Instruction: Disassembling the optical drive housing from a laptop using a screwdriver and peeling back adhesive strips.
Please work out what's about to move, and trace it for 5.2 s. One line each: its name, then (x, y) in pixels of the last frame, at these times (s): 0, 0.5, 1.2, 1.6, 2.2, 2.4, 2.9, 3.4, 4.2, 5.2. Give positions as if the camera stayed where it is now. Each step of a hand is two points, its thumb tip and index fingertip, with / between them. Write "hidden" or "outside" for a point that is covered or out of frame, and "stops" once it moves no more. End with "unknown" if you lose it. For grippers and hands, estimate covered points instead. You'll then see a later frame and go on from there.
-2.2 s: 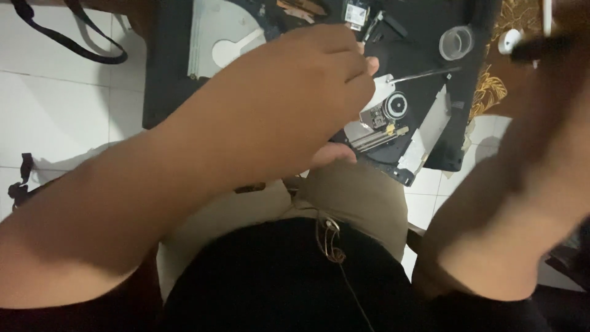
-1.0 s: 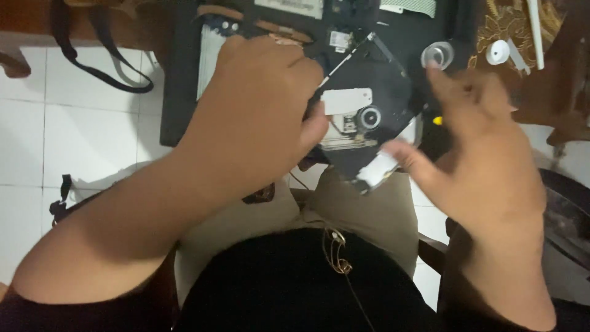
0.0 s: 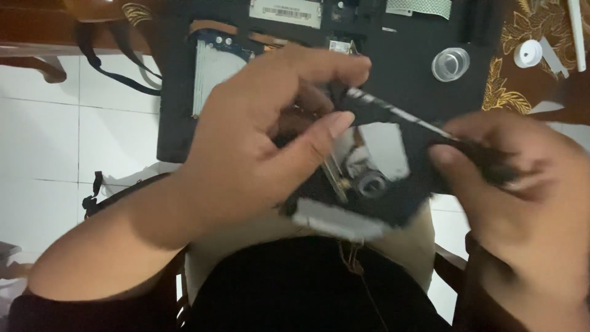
black optical drive tray: (367, 171) (356, 233) (372, 228) (376, 224) (374, 234) (369, 232) (387, 232) (379, 231) (362, 237) (419, 120)
screwdriver with black and yellow handle: (498, 173) (498, 246) (513, 270) (518, 265) (516, 286) (504, 286) (501, 289) (489, 290) (472, 292) outside
left hand: (339, 116)/(363, 78) (340, 127)/(364, 113) (348, 194)/(370, 152) (339, 179)/(369, 168) (319, 203)/(335, 209) (312, 200)/(335, 201) (381, 232)/(344, 202) (378, 229)/(346, 198) (326, 172)/(318, 173) (342, 206)/(373, 162)
right hand: (432, 153)/(436, 138) (434, 208)/(423, 175) (460, 220)/(453, 194) (458, 213)/(452, 190) (452, 226)/(446, 203) (444, 225)/(438, 203) (443, 231)/(431, 212) (429, 231)/(415, 207) (432, 244)/(385, 209) (578, 65)/(583, 52)

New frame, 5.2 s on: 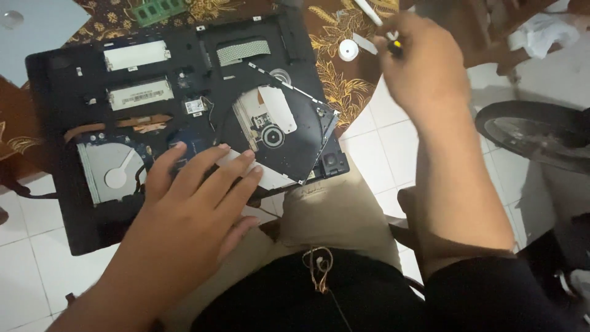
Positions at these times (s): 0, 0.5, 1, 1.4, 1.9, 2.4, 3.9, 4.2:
screwdriver with black and yellow handle: (395, 43) (381, 47) (386, 71) (316, 188) (338, 186) (353, 202) (334, 205) (334, 170)
small silver metal cover strip: (365, 43) (354, 53) (340, 66) (260, 181) (248, 173) (262, 183) (264, 198) (290, 133)
left hand: (254, 220)/(257, 175) (253, 216)/(255, 170) (257, 209)/(256, 166) (241, 213)/(239, 180) (211, 188)/(223, 195) (212, 196)/(224, 174) (222, 224)/(240, 187) (241, 178)/(189, 109)
right hand: (377, 45)/(377, 35) (377, 43)/(370, 39) (346, 59)/(350, 81) (286, 159)/(290, 185) (290, 177)/(292, 168) (312, 172)/(319, 175) (293, 201)/(289, 179) (298, 148)/(303, 131)

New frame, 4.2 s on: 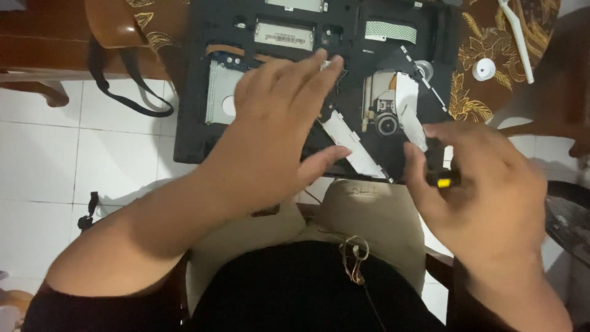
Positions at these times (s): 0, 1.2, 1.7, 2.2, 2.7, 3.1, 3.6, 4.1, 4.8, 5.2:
black optical drive tray: (385, 118) (382, 130) (382, 115) (380, 114) (375, 111) (374, 110) (370, 110) (358, 115) (353, 111) (351, 110)
screwdriver with black and yellow handle: (445, 182) (431, 164) (403, 168) (401, 173) (393, 173) (397, 172) (395, 171) (414, 168) (388, 173) (387, 170)
small silver metal cover strip: (414, 129) (395, 120) (365, 119) (363, 121) (360, 123) (365, 123) (363, 122) (372, 118) (359, 120) (359, 118)
left hand: (350, 153)/(340, 69) (352, 183)/(342, 126) (342, 174)/(314, 150) (338, 159)/(309, 153) (328, 140)/(303, 156) (327, 135)/(302, 157) (323, 130)/(300, 158) (302, 119)/(301, 157) (297, 121)/(300, 159) (297, 121)/(300, 157)
right hand: (414, 147)/(428, 133) (393, 142)/(400, 122) (369, 139)/(373, 134) (374, 147)/(374, 139) (374, 151)/(366, 141) (383, 152)/(373, 134) (374, 147)/(371, 137) (387, 137)/(385, 130) (371, 153)/(366, 140) (374, 162)/(365, 135)

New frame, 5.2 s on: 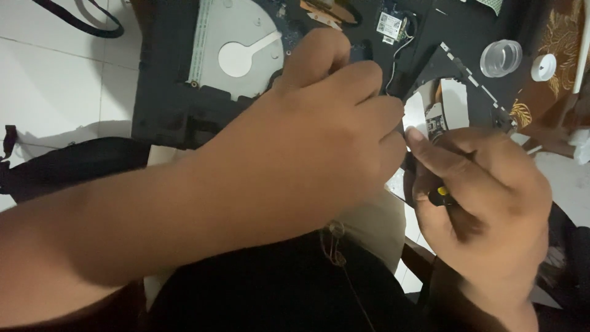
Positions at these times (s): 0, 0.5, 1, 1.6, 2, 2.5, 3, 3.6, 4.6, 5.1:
black optical drive tray: (444, 118) (454, 113) (443, 132) (452, 126) (448, 128) (438, 128) stops
screwdriver with black and yellow handle: (441, 194) (433, 193) (490, 184) (459, 210) (464, 215) outside (574, 90) outside (533, 79) (543, 79)
small silver metal cover strip: (415, 115) (417, 111) (430, 124) (433, 121) (429, 123) (433, 118) (453, 127) (436, 124) (462, 142) (458, 139)
small clear plastic cup: (501, 58) (501, 58) (501, 58) (501, 58) (501, 58) (501, 58) (501, 58) (501, 58) (505, 59) (514, 62)
left hand: (341, 109)/(336, 163) (370, 143)/(351, 158) (375, 192)/(397, 134) (402, 162)/(423, 141) (377, 182)/(413, 141) (376, 182)/(422, 134) (414, 198)/(401, 150) (384, 174)/(406, 129) (404, 135)/(437, 107) (401, 132)/(433, 107)
right hand: (427, 180)/(415, 138) (427, 177)/(410, 141) (470, 166)/(454, 131) (465, 206)/(428, 159) (470, 208)/(428, 162) outside (553, 81)/(557, 68) outside (498, 76)/(505, 63) (502, 69)/(518, 71)

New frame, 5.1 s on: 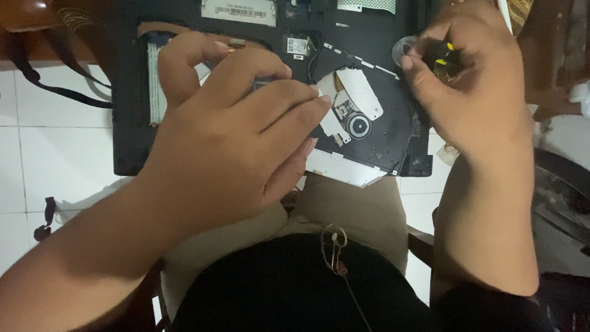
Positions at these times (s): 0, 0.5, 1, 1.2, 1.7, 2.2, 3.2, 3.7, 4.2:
screwdriver with black and yellow handle: (444, 57) (451, 56) (452, 76) (450, 95) (440, 119) (460, 75) (461, 182) (531, 180) (460, 188)
small clear plastic cup: (405, 52) (405, 49) (409, 43) (415, 43) (420, 49) (405, 52) stops
left hand: (304, 128)/(322, 104) (307, 133)/(322, 105) (309, 133)/(320, 108) (309, 130)/(318, 109) (309, 132)/(319, 105) (308, 132)/(317, 107) (367, 290)/(371, 280) (325, 175)/(323, 179) (305, 141)/(315, 152)
right hand: (411, 57)/(422, 56) (413, 52)/(422, 54) (417, 59)/(415, 68) (417, 58)/(416, 71) (427, 65)/(432, 83) (417, 61)/(424, 61) (382, 287)/(394, 290) (442, 210)/(491, 220) (544, 209)/(558, 234)

